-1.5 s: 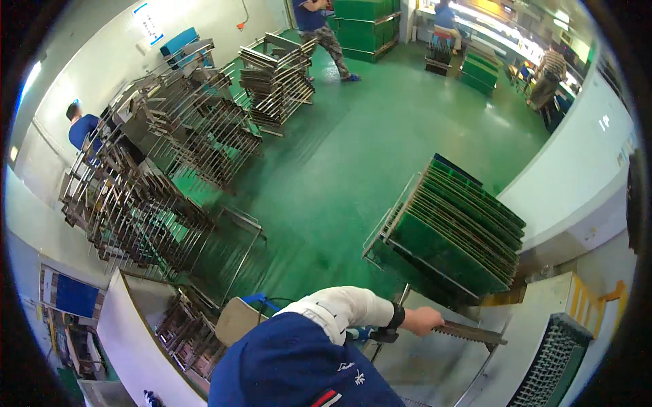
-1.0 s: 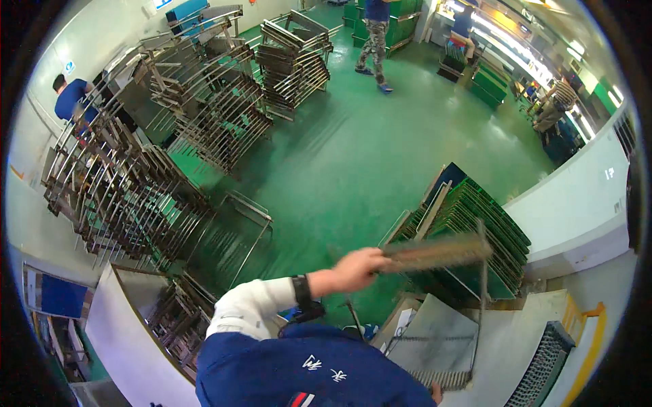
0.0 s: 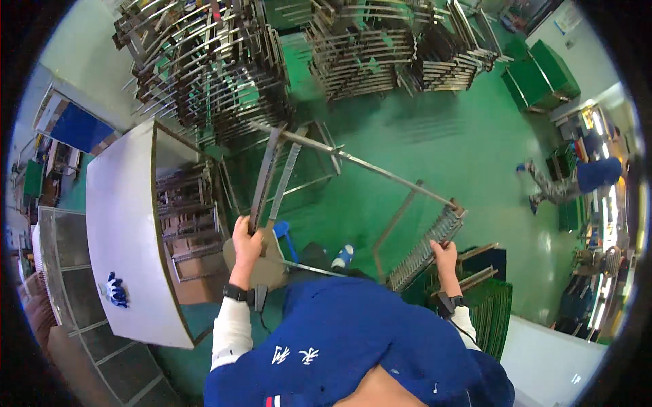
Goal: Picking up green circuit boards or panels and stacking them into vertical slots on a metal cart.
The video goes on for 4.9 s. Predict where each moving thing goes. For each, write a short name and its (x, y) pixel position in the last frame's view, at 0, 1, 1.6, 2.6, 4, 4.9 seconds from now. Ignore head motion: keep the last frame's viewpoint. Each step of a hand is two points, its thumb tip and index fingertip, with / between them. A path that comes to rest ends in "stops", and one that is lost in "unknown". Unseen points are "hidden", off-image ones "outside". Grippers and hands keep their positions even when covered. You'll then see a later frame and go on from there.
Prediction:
empty slotted metal rack: (351, 212) (273, 150) (269, 157) (271, 155) (323, 161) hidden
left hand: (258, 230)/(255, 219) (229, 195)/(226, 193) (231, 202)/(224, 203) (233, 199)/(228, 199) (319, 202)/(319, 203) (467, 264)/(462, 262)
right hand: (434, 242)/(441, 246) (330, 127)/(337, 129) (320, 130)/(325, 131) (321, 137)/(327, 136) (378, 307)/(374, 309) (460, 349)/(450, 347)

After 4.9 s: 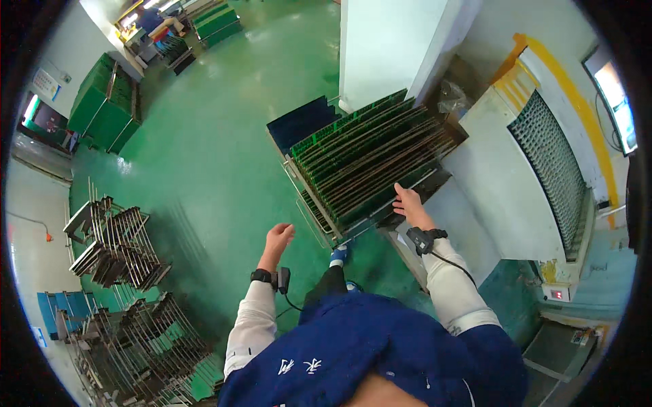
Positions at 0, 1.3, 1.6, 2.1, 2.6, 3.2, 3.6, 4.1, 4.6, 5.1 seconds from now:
green circuit board panel: (392, 193) (391, 193) (413, 192) (442, 225) (518, 263) (554, 191) (559, 172) (563, 158) stops
left hand: (289, 226)/(290, 226) (354, 180)/(347, 165) (358, 180)/(352, 166) (353, 178)/(349, 165) (351, 178)/(347, 165) (342, 177)/(338, 168) (345, 184)/(334, 166) (346, 188)/(330, 166) (342, 191)/(324, 166) (347, 191)/(328, 166)
right hand: (396, 185)/(396, 191) (400, 185)/(404, 188) (431, 179)/(430, 181) (496, 235)/(492, 234) (552, 322)/(548, 316) (556, 237)/(556, 235) (555, 199)/(555, 199) (553, 180)/(552, 181) (547, 173)/(553, 173) (549, 173)/(555, 171)

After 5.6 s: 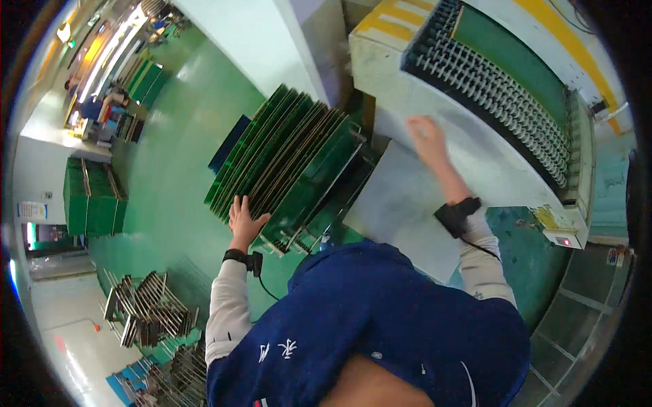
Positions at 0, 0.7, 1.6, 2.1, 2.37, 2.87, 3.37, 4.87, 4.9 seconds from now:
green circuit board panel: (314, 181) (308, 195) (311, 197) (288, 208) (255, 230) (398, 153) (519, 153) (528, 109) (529, 110)
left hand: (267, 217)/(244, 197) (265, 223)/(250, 196) (264, 234)/(249, 204) unknown
right hand: (410, 125)/(411, 121) (299, 198)/(294, 189) (316, 190)/(315, 190) (309, 178)/(305, 182) (307, 161)/(300, 165) (508, 179)/(507, 163) (533, 226)/(530, 214) (515, 147)/(505, 151) (516, 147)/(506, 151)

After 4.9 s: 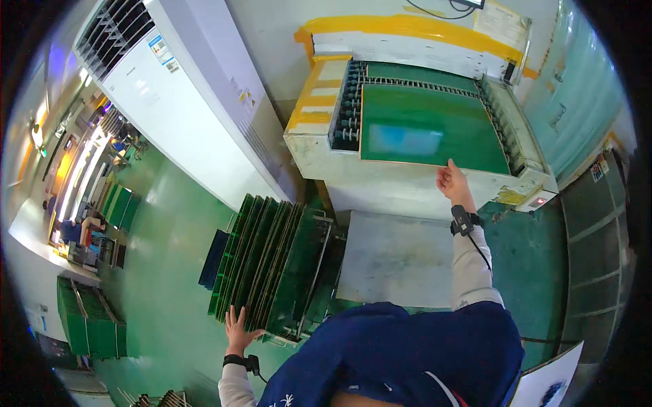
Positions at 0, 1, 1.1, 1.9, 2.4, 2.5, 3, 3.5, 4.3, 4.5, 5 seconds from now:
green circuit board panel: (430, 127) (334, 172) stops
right hand: (450, 160)/(443, 169) (293, 288)/(286, 279) (290, 288)/(282, 278) (295, 284)/(294, 279) (297, 280)/(297, 276) (297, 280)/(298, 276) (297, 279)/(297, 276) (294, 280)/(295, 276) (295, 281)/(296, 276) (297, 281)/(297, 276) (295, 274)/(296, 273)

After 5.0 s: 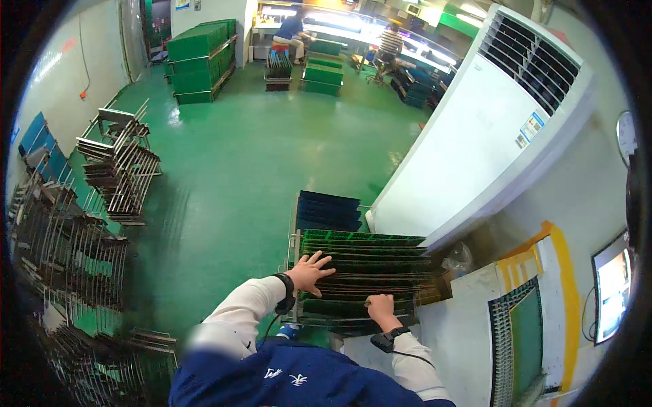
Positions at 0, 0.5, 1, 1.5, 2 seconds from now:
green circuit board panel: (361, 306) (355, 305) (419, 322) (473, 375) (472, 389)
right hand: (368, 303)/(369, 303) (404, 304)/(397, 303) (469, 355)/(472, 348) outside outside

